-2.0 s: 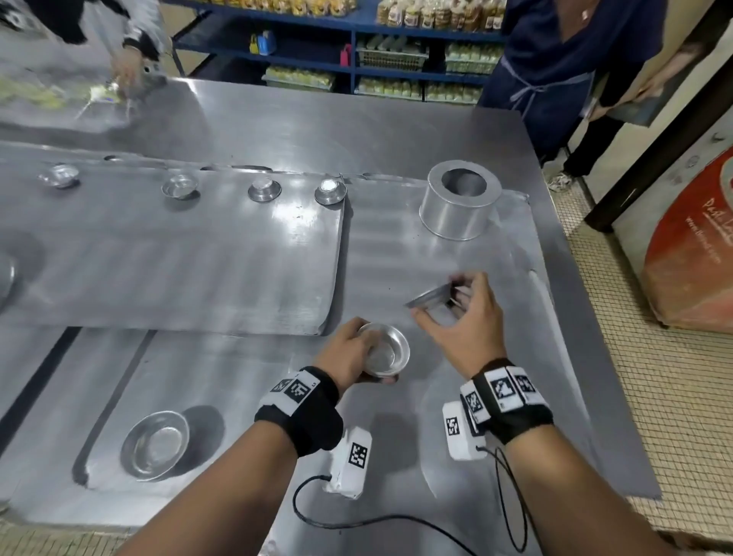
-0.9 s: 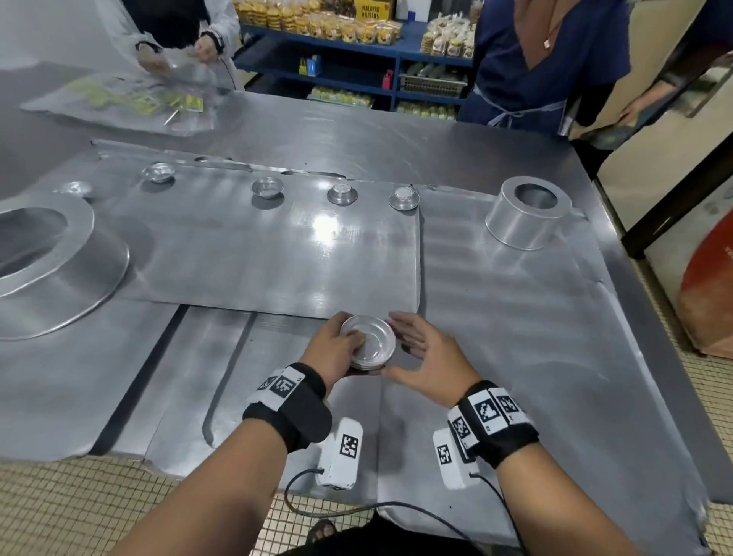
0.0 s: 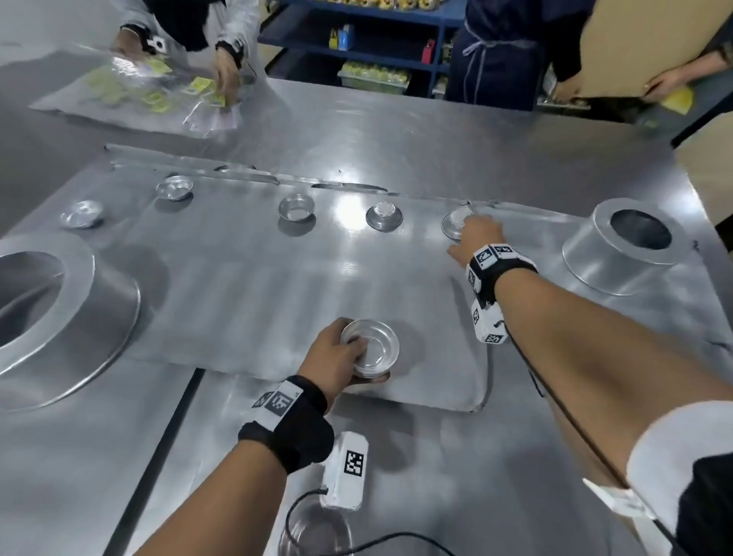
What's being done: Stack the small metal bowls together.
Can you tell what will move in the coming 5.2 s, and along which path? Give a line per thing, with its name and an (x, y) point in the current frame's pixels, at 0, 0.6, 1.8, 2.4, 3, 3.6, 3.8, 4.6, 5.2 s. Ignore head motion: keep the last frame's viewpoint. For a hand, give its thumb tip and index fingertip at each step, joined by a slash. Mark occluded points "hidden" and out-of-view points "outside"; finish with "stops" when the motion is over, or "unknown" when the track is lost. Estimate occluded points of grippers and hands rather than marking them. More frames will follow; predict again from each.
small metal bowl (base of a stack): (370, 350) (339, 330) (265, 393) (249, 383) (259, 349) (267, 321) (266, 328) (174, 360) (111, 381)
small metal bowl: (370, 346) (339, 327) hidden hidden hidden hidden hidden hidden hidden
small metal bowl: (459, 222) (456, 226) (272, 368) (259, 371) (265, 342) (271, 317) (269, 323) (188, 352) hidden
small metal bowl: (384, 216) (384, 216) (384, 216) (384, 216) (384, 216) (379, 217) (373, 221) (213, 271) (107, 354)
left hand: (362, 346)/(369, 339) (331, 330)/(337, 321) (267, 360)/(275, 363) (243, 371)/(252, 361) (255, 343)/(260, 336) (263, 316)/(266, 309) (261, 325)/(266, 316) (174, 346)/(182, 345) (101, 336)/(133, 345)
right hand: (450, 247)/(466, 229) (445, 238)/(469, 211) (243, 414)/(277, 363) (237, 420)/(254, 347) (344, 283)/(351, 265) (371, 219)/(397, 205) (362, 228)/(392, 204) (187, 289)/(229, 246) (65, 390)/(105, 342)

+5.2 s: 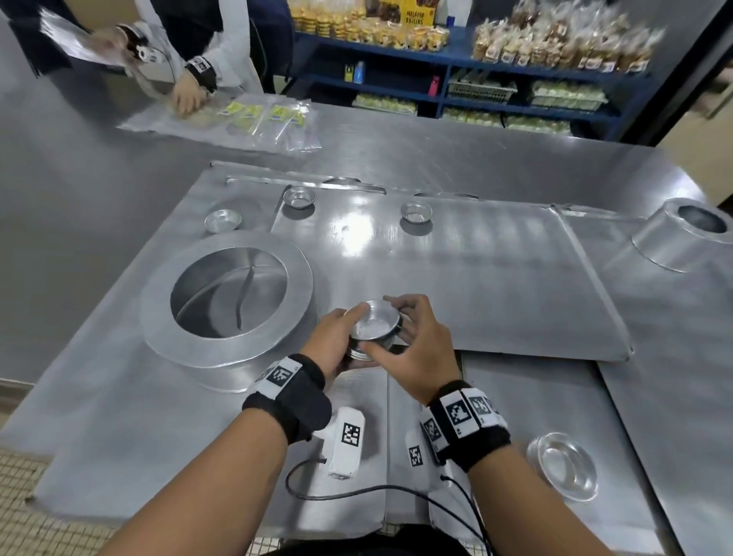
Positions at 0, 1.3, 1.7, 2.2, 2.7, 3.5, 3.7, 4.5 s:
small metal bowl (base of a stack): (371, 346) (366, 311) (360, 315) (359, 318) (350, 321) (303, 299) (273, 288) (236, 284)
small metal bowl: (374, 321) (369, 295) (363, 295) (360, 299) (347, 308) hidden hidden hidden
small metal bowl: (416, 213) (416, 213) (412, 210) (404, 220) (376, 268) (301, 286) (272, 278) (234, 279)
left hand: (369, 307)/(376, 317) (369, 305)/(367, 295) (358, 312)/(360, 298) (361, 310)/(359, 302) (341, 277)/(355, 296) (295, 288)/(301, 276) (267, 281)/(268, 271) (229, 276)/(230, 269)
right hand: (363, 348)/(391, 307) (416, 246)/(426, 230) (401, 219)/(425, 203) (395, 235)/(415, 212) (365, 295)/(375, 250) (305, 321)/(297, 252) (314, 280)/(304, 234) (282, 201)/(302, 189)

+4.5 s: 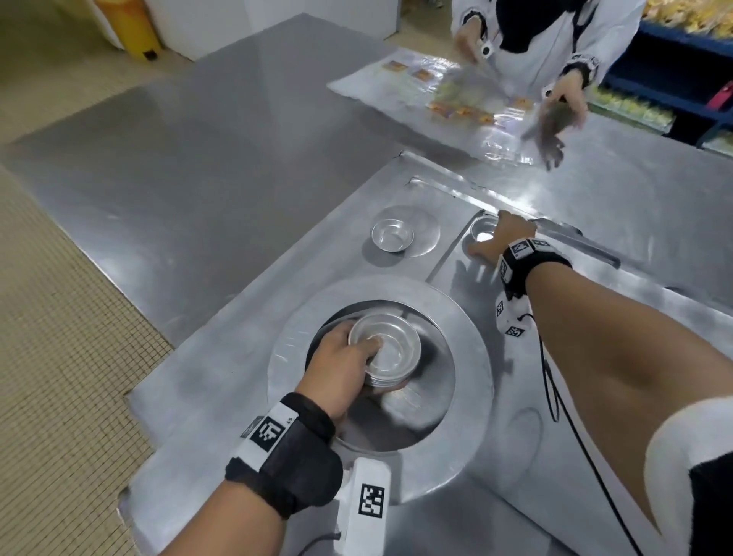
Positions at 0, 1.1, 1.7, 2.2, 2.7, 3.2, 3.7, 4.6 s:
small metal bowl (base of a stack): (385, 355) (381, 420) (361, 427) (322, 385) (315, 345) (318, 344) (319, 367) outside
small metal bowl: (385, 345) (381, 416) hidden hidden hidden hidden hidden hidden
small metal bowl: (486, 229) (436, 307) (363, 414) (325, 368) (319, 333) (321, 334) (323, 349) hidden
small metal bowl: (392, 235) (392, 235) (392, 235) (392, 235) (387, 234) (386, 232) (378, 238) (461, 533)
left hand: (381, 343)/(384, 329) (369, 339)/(410, 364) (366, 416)/(373, 390) (324, 378)/(329, 357) (314, 337)/(321, 324) (316, 336)/(322, 323) (324, 337)/(330, 340) outside/(478, 531)
right hand: (469, 235)/(499, 225) (414, 353)/(435, 280) (325, 501)/(344, 404) (373, 377)/(350, 302) (384, 267)/(387, 225) (387, 265)/(384, 220) (367, 281)/(377, 224) outside

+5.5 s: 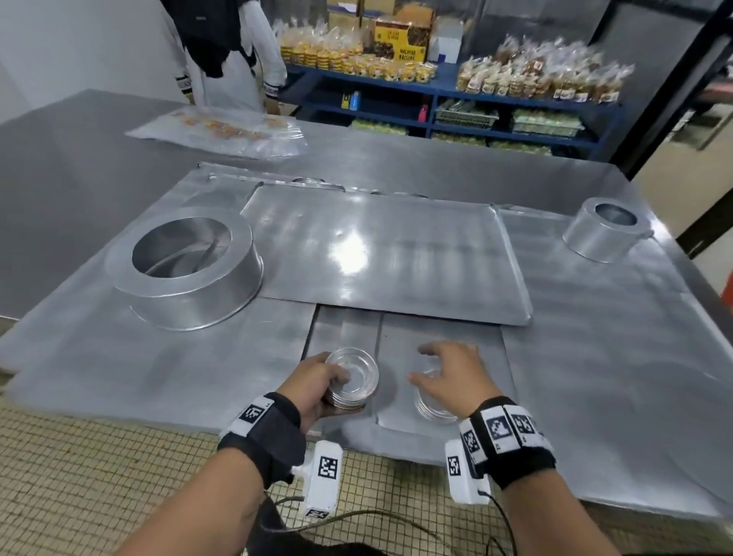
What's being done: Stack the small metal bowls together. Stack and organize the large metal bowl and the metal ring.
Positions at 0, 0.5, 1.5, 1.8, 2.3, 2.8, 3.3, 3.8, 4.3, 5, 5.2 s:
small metal bowl (base of a stack): (349, 383) (375, 382) (392, 199) (406, 177) (418, 185) stops
small metal bowl: (350, 373) (376, 373) (392, 195) (406, 173) (419, 180) stops
stack of small metal bowls: (435, 395) (442, 394) (432, 205) (436, 189) (444, 186) stops
large metal ring pan: (186, 266) (186, 266) (186, 266) (186, 266) (186, 266) (186, 266) (186, 266) (186, 266) (192, 265) (218, 237) (258, 228)
left hand: (347, 386)/(354, 367) (372, 381)/(379, 366) (387, 204)/(388, 198) (402, 181)/(401, 177) (418, 184)/(410, 187) (419, 174)/(412, 178) (397, 180)/(390, 180) (282, 213)/(280, 212) (155, 261)/(136, 240) (166, 243)/(131, 224) (207, 219)/(169, 217)
right hand: (409, 376)/(418, 349) (445, 402)/(450, 392) (433, 213)/(440, 209) (434, 191)/(444, 197) (442, 185)/(452, 192) (441, 181)/(454, 187) (429, 192)/(438, 189) (322, 223)/(334, 216) (217, 250)/(240, 248) (250, 242)/(291, 228) (292, 238)/(333, 226)

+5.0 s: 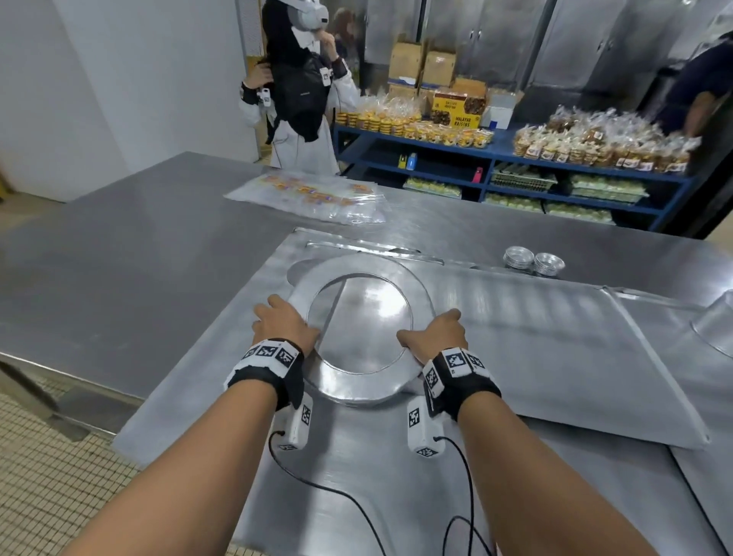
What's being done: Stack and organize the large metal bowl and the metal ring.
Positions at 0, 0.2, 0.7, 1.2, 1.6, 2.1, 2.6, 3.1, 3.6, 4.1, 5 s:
large metal ring pan: (361, 327) (406, 321) (543, 348) (650, 408) (649, 472) (650, 505) (659, 519) (661, 527) (702, 526) stops
left hand: (315, 334)/(280, 311) (369, 315)/(323, 308) (482, 326)/(488, 343) (592, 381)/(601, 380) (605, 439)/(594, 402) (584, 485)/(581, 431) (577, 486)/(576, 434) (573, 474)/(574, 436) outside/(714, 480) outside outside
right hand: (403, 338)/(442, 323) (455, 340)/(497, 328) (623, 396)/(677, 376) outside outside outside outside outside outside outside outside

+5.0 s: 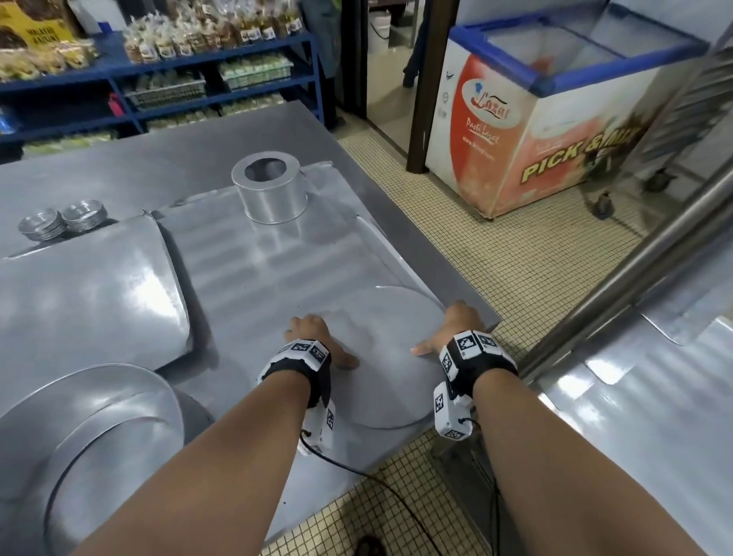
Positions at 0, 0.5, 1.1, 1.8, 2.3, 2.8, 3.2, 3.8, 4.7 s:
large metal ring pan: (80, 464) (80, 464) (80, 464) (80, 464) (80, 464) (65, 512) (31, 441) (84, 255) (123, 143)
flat round metal disc: (384, 357) (365, 327) (152, 341) (54, 464) (62, 487) (41, 534) outside (73, 265) (122, 147)
left hand: (360, 361)/(317, 333) (326, 322)/(278, 305) (103, 365)/(5, 339) outside outside outside outside outside (90, 168)/(85, 173)
right hand: (407, 351)/(454, 317) (397, 336)/(443, 298) (194, 348)/(251, 283) (97, 427)/(132, 370) (135, 450)/(146, 435) (138, 488)/(159, 461) (126, 423)/(100, 408) (160, 279)/(143, 261) (165, 162)/(161, 155)

